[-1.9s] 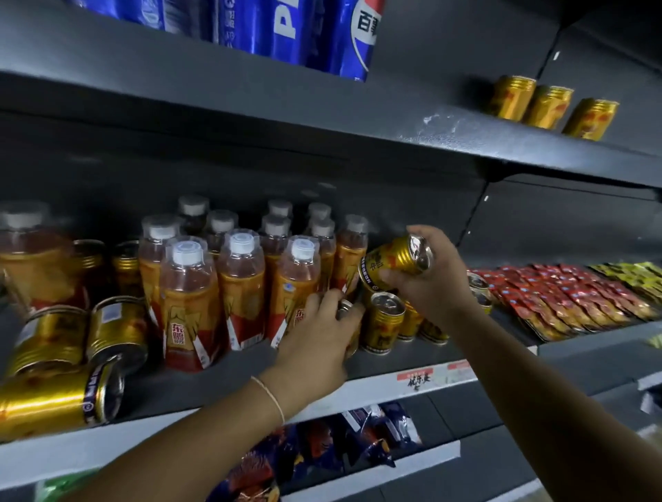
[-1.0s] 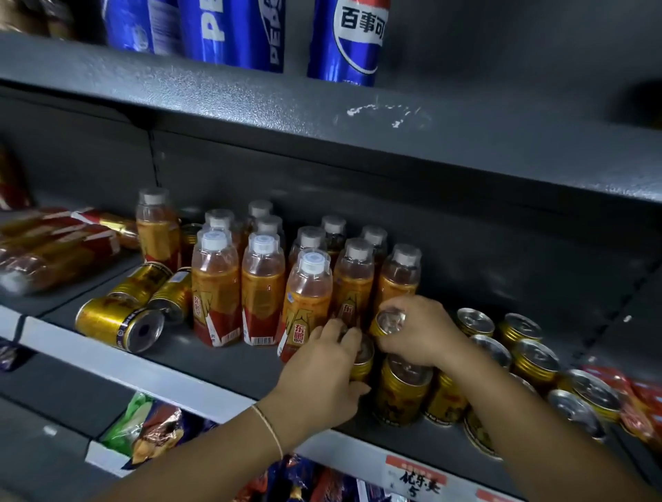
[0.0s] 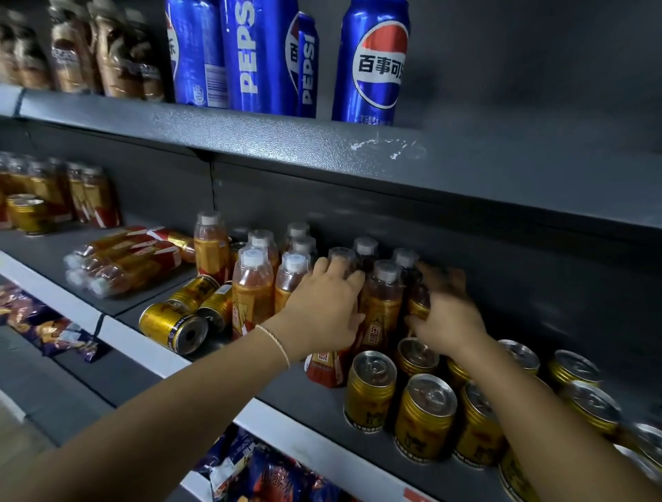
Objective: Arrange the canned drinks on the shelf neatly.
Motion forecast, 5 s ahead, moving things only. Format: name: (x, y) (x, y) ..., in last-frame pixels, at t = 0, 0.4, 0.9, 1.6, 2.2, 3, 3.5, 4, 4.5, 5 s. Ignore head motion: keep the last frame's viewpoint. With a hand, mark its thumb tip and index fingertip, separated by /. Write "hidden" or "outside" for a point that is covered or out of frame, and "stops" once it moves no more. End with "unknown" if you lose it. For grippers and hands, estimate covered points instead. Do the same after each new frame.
orange energy drink bottle: (331, 336) (332, 337) (328, 330) (126, 362) outside outside outside (31, 196) (62, 198) (58, 197)
orange energy drink bottle: (421, 300) (422, 305) (420, 299) (242, 310) outside outside (11, 210) (79, 212) (82, 207) (83, 207)
left hand: (361, 315)/(360, 273) (347, 330)/(366, 280) (328, 336)/(348, 295) (99, 365)/(124, 296) outside outside outside (19, 188)/(32, 168) (52, 188)/(70, 176) (47, 188)/(65, 161)
right hand: (404, 318)/(417, 259) (405, 320)/(423, 268) (407, 317)/(411, 260) (209, 354)/(180, 255) outside outside outside/(3, 166) (55, 203)/(74, 170) (62, 197)/(80, 176) (62, 196)/(84, 176)

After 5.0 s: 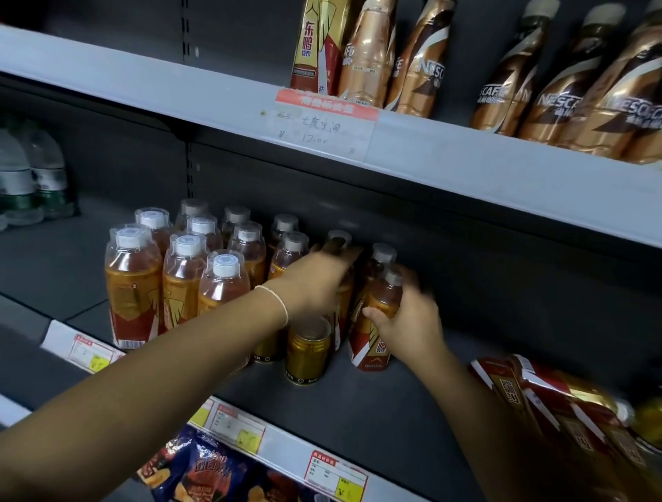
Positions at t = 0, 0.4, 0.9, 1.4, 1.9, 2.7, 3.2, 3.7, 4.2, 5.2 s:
orange energy drink bottle: (340, 305) (330, 297) stops
orange energy drink bottle: (376, 321) (379, 282) (383, 312) stops
gold drink can: (268, 347) (268, 347) (272, 343) (293, 344) (431, 429) hidden hidden outside outside outside
gold drink can: (307, 351) (307, 351) (306, 351) (344, 375) (535, 456) hidden hidden hidden outside outside
left hand: (333, 294)/(361, 243) (305, 294)/(311, 278) (287, 333)/(290, 313) (294, 345)/(305, 308) (441, 447)/(440, 384) unknown
right hand: (364, 310)/(392, 271) (340, 314)/(349, 275) (290, 354)/(305, 330) (333, 379)/(345, 324) (512, 463)/(516, 386) unknown

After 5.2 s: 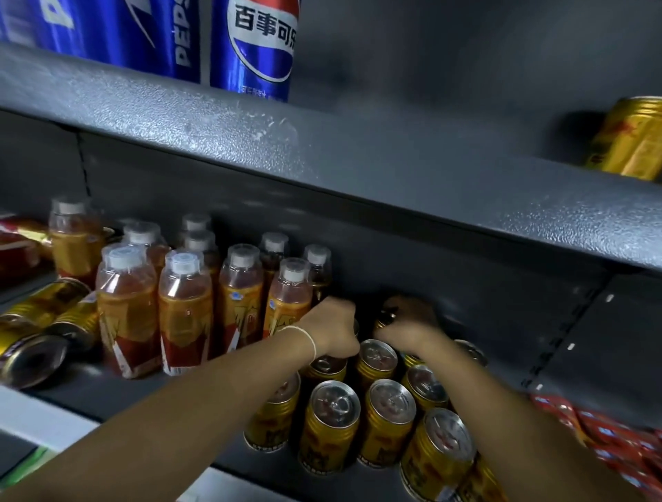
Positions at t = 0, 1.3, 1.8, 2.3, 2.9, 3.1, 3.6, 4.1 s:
gold drink can: (389, 323) (373, 328) hidden hidden hidden hidden hidden hidden
orange energy drink bottle: (288, 298) (282, 316) (274, 318) (152, 332) outside hidden outside outside
orange energy drink bottle: (316, 271) (316, 277) (309, 287) (222, 289) outside outside outside outside
left hand: (350, 338)/(349, 332) (305, 297)/(307, 262) (285, 329)/(288, 271) (155, 335)/(153, 234) outside unknown
right hand: (375, 336)/(381, 305) (307, 296)/(307, 238) (303, 299)/(299, 256) (228, 309)/(225, 222) outside outside outside outside

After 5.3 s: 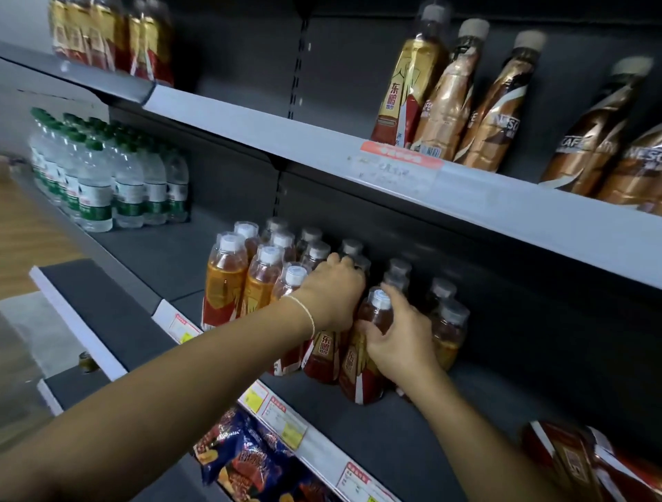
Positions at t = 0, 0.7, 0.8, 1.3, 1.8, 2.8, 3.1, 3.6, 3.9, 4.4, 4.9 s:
orange energy drink bottle: (366, 347) (371, 345) (374, 346) (380, 345) stops
left hand: (350, 314)/(351, 283) (353, 320)/(362, 262) (370, 316)/(378, 263) (518, 405)/(540, 359) outside outside outside unknown
right hand: (358, 320)/(380, 282) (370, 340)/(398, 290) (375, 349)/(403, 294) (549, 436)/(552, 403) outside outside outside unknown

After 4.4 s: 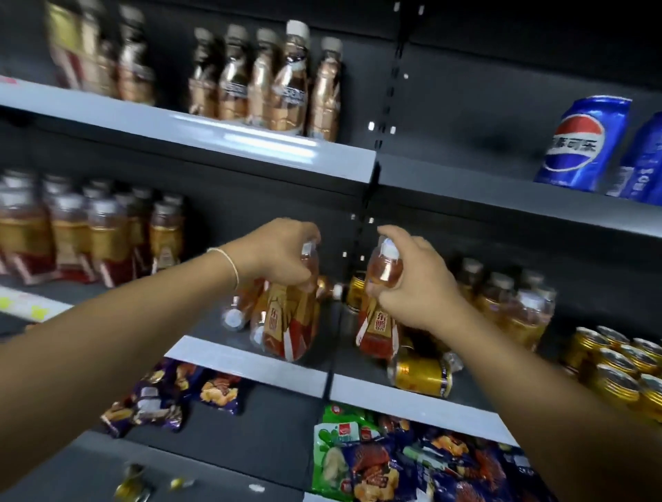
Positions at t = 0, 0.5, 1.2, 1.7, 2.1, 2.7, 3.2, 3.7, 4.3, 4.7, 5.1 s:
orange energy drink bottle: (293, 305) (83, 307) (56, 249) (69, 251) (65, 250) stops
orange energy drink bottle: (381, 300) (160, 293) (117, 254) (130, 252) (130, 250) (138, 244) stops
orange energy drink bottle: hidden hidden hidden hidden hidden hidden hidden (496, 311) (498, 319) (506, 303) (392, 296)
orange energy drink bottle: hidden hidden hidden hidden hidden (510, 334) (510, 334) (507, 340) (516, 346) (536, 335) (457, 342)
left hand: (312, 284)/(320, 243) (95, 278)/(112, 243) (49, 228)/(56, 198) (76, 233)/(85, 211) (65, 235)/(78, 203) (244, 268)/(249, 262) (423, 308)/(428, 296) (491, 296)/(517, 274) (484, 315)/(515, 302) (492, 309)/(511, 270) (404, 275)/(422, 236)
right hand: (369, 288)/(378, 226) (154, 281)/(165, 231) (114, 244)/(130, 205) (125, 242)/(145, 206) (125, 243)/(151, 206) (267, 290)/(274, 285) (452, 306)/(454, 295) (507, 320)/(524, 288) (514, 338)/(551, 303) (528, 342)/(561, 297) (431, 313)/(440, 252)

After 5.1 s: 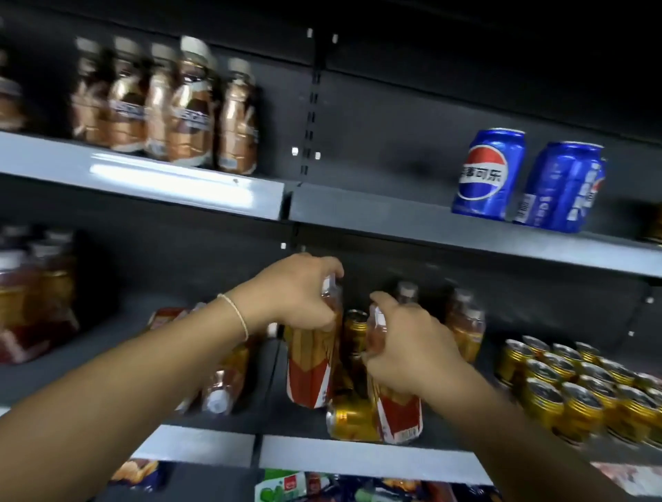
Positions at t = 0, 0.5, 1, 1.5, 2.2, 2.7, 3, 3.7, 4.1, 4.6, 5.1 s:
orange energy drink bottle: (313, 347) (65, 364) outside outside outside outside outside stops
orange energy drink bottle: (393, 383) (147, 371) (85, 325) (106, 296) (99, 279) (103, 276) stops
orange energy drink bottle: (397, 316) (397, 316) (397, 316) (397, 316) (397, 316) (397, 316) (397, 316) (397, 316) (398, 326) (414, 321) (313, 330)
orange energy drink bottle: (469, 334) (469, 334) (469, 334) (469, 334) (469, 334) (469, 334) (469, 334) (469, 334) (458, 346) (459, 343) (367, 338)
left hand: (330, 316)/(348, 269) (92, 312)/(102, 273) outside outside outside outside/(3, 259) (178, 309)/(187, 295) (403, 322)/(411, 305) (420, 313)/(423, 280) (410, 332)/(429, 296) (335, 309)/(335, 252)
right hand: (363, 355)/(368, 285) (115, 356)/(134, 286) (51, 311)/(87, 259) (77, 283)/(109, 247) (74, 276)/(98, 234) (130, 292)/(143, 259) (210, 314)/(213, 304) (442, 327)/(444, 314) (454, 338)/(464, 308) (454, 359)/(459, 320) (354, 338)/(361, 272)

